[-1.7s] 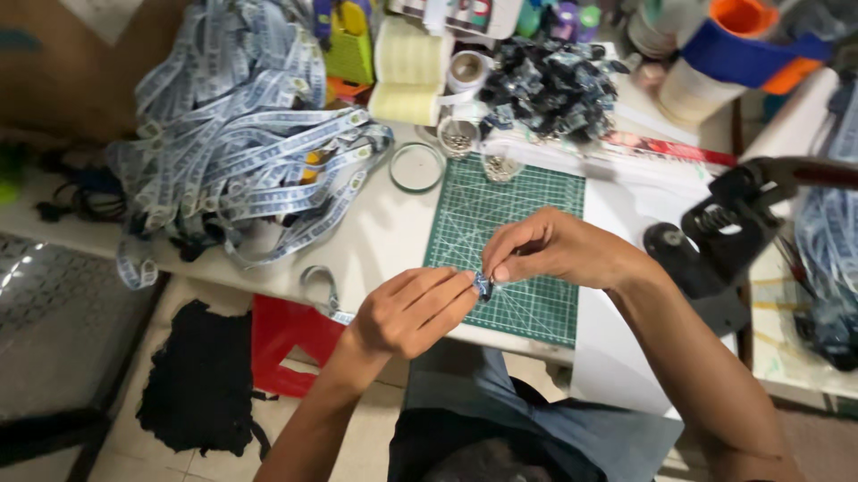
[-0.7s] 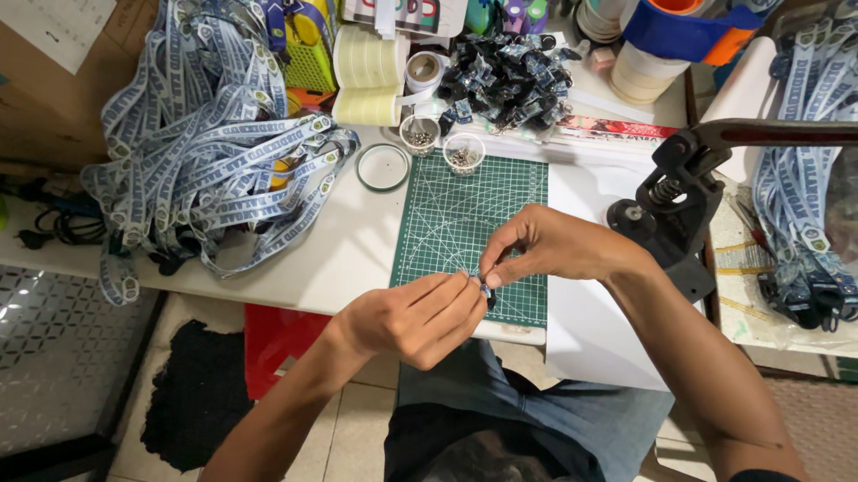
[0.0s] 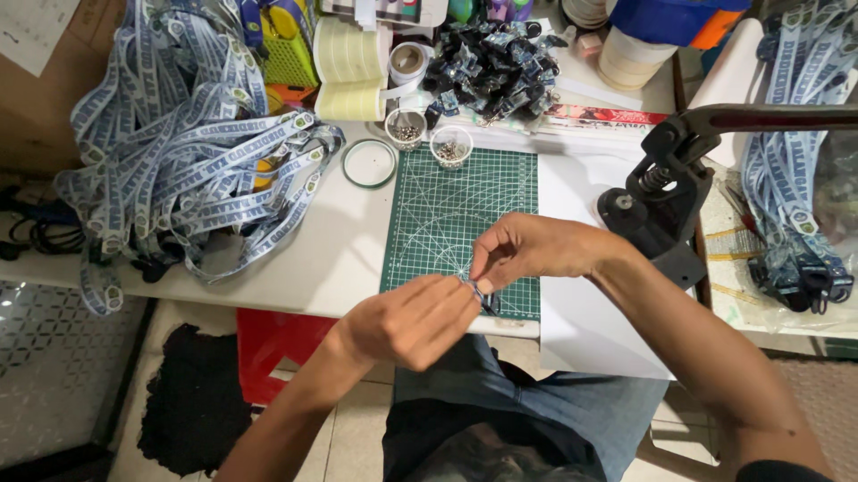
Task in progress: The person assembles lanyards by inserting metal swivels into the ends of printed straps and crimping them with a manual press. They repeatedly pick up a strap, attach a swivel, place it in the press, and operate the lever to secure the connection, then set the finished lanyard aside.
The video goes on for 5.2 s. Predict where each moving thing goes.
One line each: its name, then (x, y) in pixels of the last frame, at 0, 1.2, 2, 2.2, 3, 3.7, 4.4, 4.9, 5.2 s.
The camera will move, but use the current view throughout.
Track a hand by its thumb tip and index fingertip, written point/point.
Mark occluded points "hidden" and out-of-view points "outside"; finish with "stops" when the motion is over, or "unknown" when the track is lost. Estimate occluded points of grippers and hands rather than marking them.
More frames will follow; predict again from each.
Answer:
blue printed lanyard with black clip: (480, 295) (509, 271) (565, 272) (564, 271) (566, 274) (528, 299) (531, 309) (525, 320) (526, 319)
metal lever of manual press: (778, 118) (778, 118) (778, 118) (778, 118) (778, 118) (778, 118) (778, 118) (815, 169) (766, 202)
left hand: (464, 300)/(470, 290) (550, 194)/(549, 195) (610, 183)/(610, 185) (615, 193)/(607, 187) (615, 201)/(612, 195) (615, 208)/(620, 189) (623, 217)/(622, 203) (620, 224)/(618, 208) (619, 225)/(618, 210)
right hand: (483, 287)/(475, 284) (649, 262)/(633, 252) (645, 190)/(640, 180) (643, 193)/(642, 185) (643, 172)/(641, 179) (646, 159)/(641, 172) (794, 130)/(827, 139) (813, 196)/(854, 217) (794, 243)/(807, 271)

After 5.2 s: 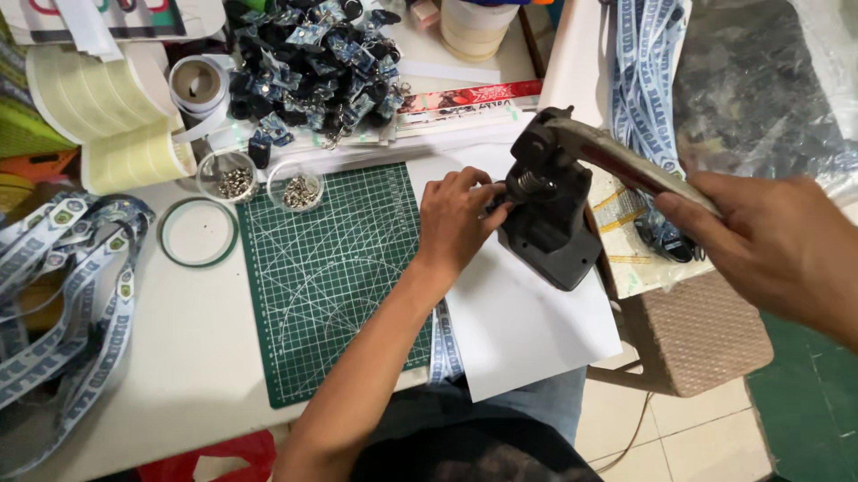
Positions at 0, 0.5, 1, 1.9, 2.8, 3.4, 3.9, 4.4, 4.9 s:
blue printed lanyard with black clip: (444, 337) (439, 266) (439, 266) (441, 322) (487, 313) (731, 390) (707, 108) hidden hidden
metal lever of manual press: (637, 167) (625, 169) (607, 178) (631, 91) (693, 100) stops
left hand: (507, 207)/(502, 191) (797, 312)/(803, 204) (749, 324)/(789, 245) (502, 190)/(495, 183) (490, 316)/(485, 288) (625, 427)/(684, 408) outside unknown
right hand: (669, 207)/(683, 226) (641, 213)/(658, 219) (640, 248)/(652, 223) (662, 77)/(662, 69) (518, 326)/(514, 297) outside (687, 198)/(691, 193) (682, 204)/(701, 187) (351, 183)/(351, 172)

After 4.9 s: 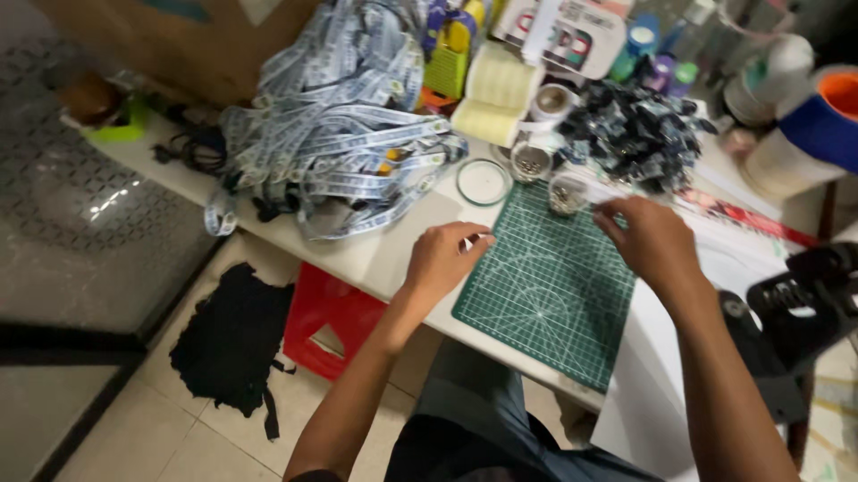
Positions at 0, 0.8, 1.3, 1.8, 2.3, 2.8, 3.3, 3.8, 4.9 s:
blue printed lanyard with black clip: hidden hidden hidden hidden (593, 297) (599, 312) (594, 318) (592, 319) (585, 311)
left hand: (485, 238)/(483, 230) (274, 216)/(261, 206) (252, 186)/(249, 190) (338, 102)/(353, 97) (575, 256)/(583, 230) (568, 275)/(575, 235) (578, 279)/(582, 246) (581, 279)/(584, 254) (584, 290)/(583, 272)
right hand: (599, 224)/(601, 218) (578, 191)/(575, 196) (570, 192)/(570, 194) (563, 182)/(578, 178) (658, 209)/(655, 206) (603, 279)/(599, 271) (586, 287)/(585, 280) (586, 285)/(587, 279) (581, 293)/(587, 280)

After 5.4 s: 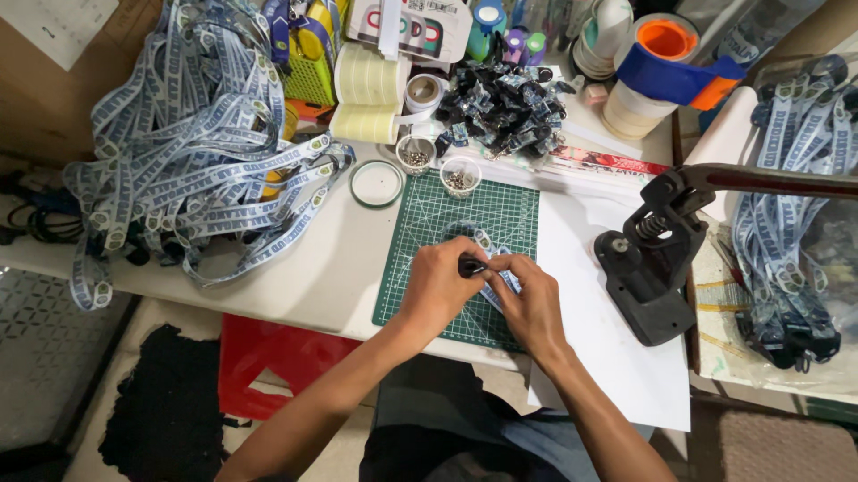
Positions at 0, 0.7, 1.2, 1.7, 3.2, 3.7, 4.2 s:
left hand: (487, 273)/(481, 256) (481, 276)/(483, 263) (487, 279)/(481, 271) (502, 300)/(502, 281) (527, 336)/(523, 312) (518, 290)/(518, 285) (519, 299)/(518, 288)
right hand: (489, 275)/(491, 267) (492, 280)/(492, 272) (490, 282)/(491, 281) (514, 297)/(528, 290) (541, 325)/(541, 324) (531, 294)/(533, 284) (530, 302)/(532, 299)

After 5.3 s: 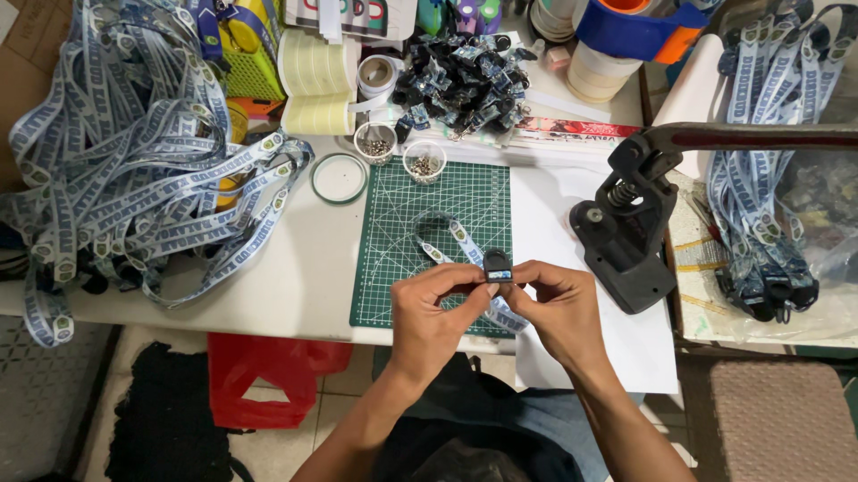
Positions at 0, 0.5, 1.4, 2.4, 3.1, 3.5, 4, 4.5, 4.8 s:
blue printed lanyard with black clip: (475, 260) (465, 254) (224, 272) (340, 280) (435, 266) (439, 282) (445, 282) (461, 245) (464, 281)
left hand: (489, 288)/(488, 274) (485, 289)/(482, 279) (230, 262)/(209, 242) (338, 278)/(339, 262) (438, 269)/(430, 236) (455, 275)/(451, 243) (454, 279)/(453, 249) (454, 256)/(440, 221) (470, 261)/(473, 247)
right hand: (504, 291)/(498, 280) (498, 292)/(495, 280) (391, 141)/(389, 138) (381, 132)/(387, 125) (465, 266)/(459, 259) (472, 270)/(467, 263) (467, 275)/(468, 268) (479, 259)/(474, 238) (503, 266)/(496, 248)

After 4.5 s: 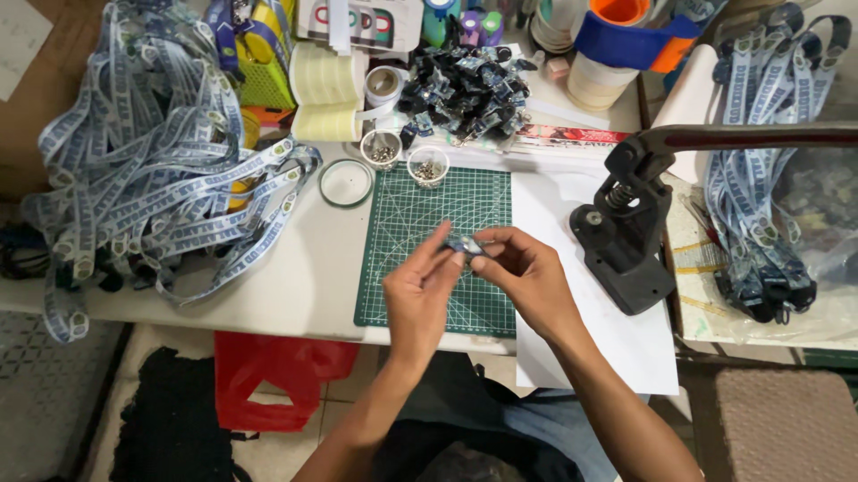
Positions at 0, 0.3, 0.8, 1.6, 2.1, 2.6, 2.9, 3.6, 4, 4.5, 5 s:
blue printed lanyard with black clip: (463, 246) (466, 282) (467, 306) (491, 319) (491, 331) (497, 340) (492, 344) (513, 267) (513, 267) (513, 267) (496, 323)
metal lever of manual press: (757, 137) (757, 137) (757, 137) (757, 137) (757, 137) (757, 137) (750, 156) (728, 184) (698, 166) (711, 161) (727, 134)
left hand: (456, 257)/(443, 223) (471, 261)/(474, 248) (509, 228)/(510, 231) (589, 218)/(586, 214) (595, 226)/(593, 216) (599, 234)/(597, 223) (599, 238)/(596, 226) (688, 199)/(699, 151) (842, 396)/(854, 311) outside (593, 229)/(595, 208)
right hand: (481, 260)/(476, 240) (504, 268)/(498, 250) (607, 254)/(609, 228) (620, 206)/(619, 199) (619, 208)/(617, 207) (797, 130)/(806, 122) (762, 208)/(805, 222) (717, 224)/(750, 256) (703, 235)/(726, 238) (711, 217)/(724, 189) (740, 139)/(727, 126)

